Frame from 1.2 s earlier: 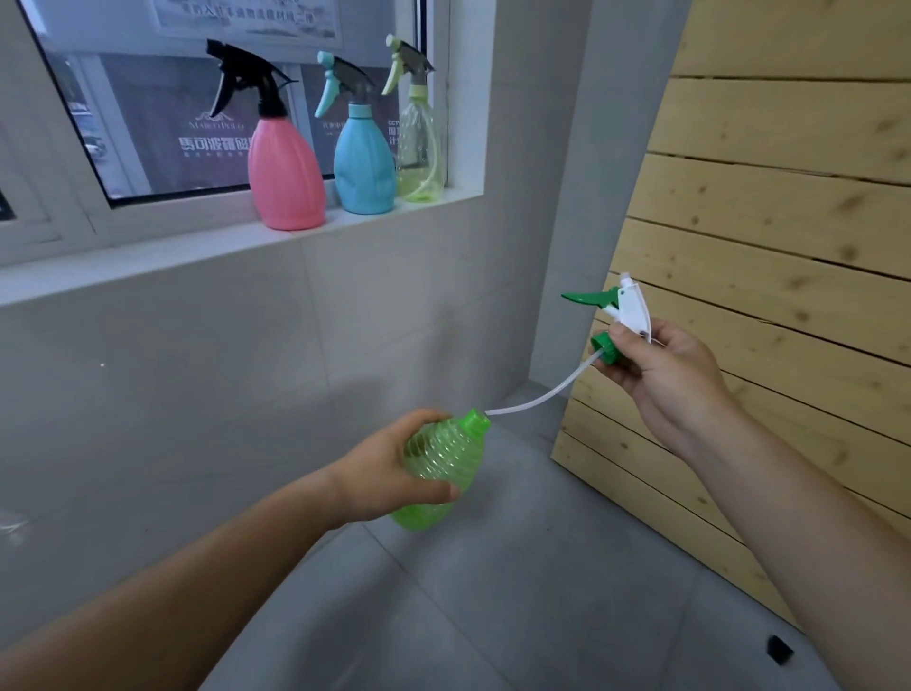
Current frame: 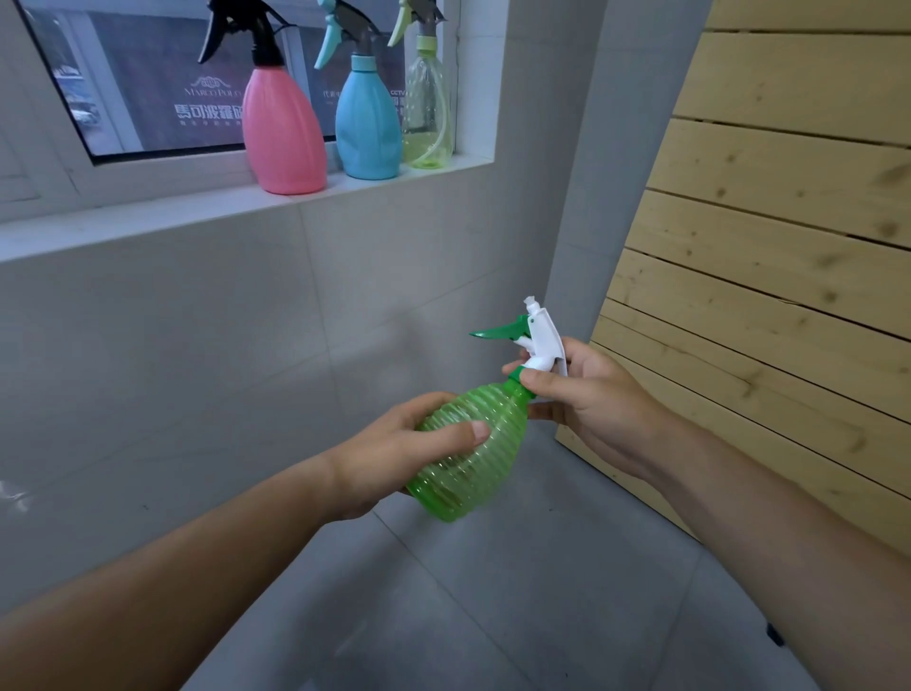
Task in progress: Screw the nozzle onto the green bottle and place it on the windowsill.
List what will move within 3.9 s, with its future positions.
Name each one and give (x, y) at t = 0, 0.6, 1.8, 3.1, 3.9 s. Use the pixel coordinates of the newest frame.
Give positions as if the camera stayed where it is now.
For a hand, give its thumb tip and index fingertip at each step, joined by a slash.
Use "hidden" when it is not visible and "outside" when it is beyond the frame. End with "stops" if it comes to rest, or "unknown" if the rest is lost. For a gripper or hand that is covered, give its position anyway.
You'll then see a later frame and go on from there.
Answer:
green ribbed bottle: (470, 450) (473, 451) (470, 438) (477, 410) (171, 147)
white spray nozzle with green trigger: (539, 338) (543, 343) (536, 330) (524, 293) outside
left hand: (486, 435)/(491, 421) (494, 439)/(487, 422) (491, 429)/(481, 404) (498, 409)/(479, 382) (151, 141)/(143, 111)
right hand: (519, 368)/(512, 356) (509, 373)/(511, 361) (509, 361)/(505, 345) (512, 329)/(493, 324) (176, 139)/(177, 92)

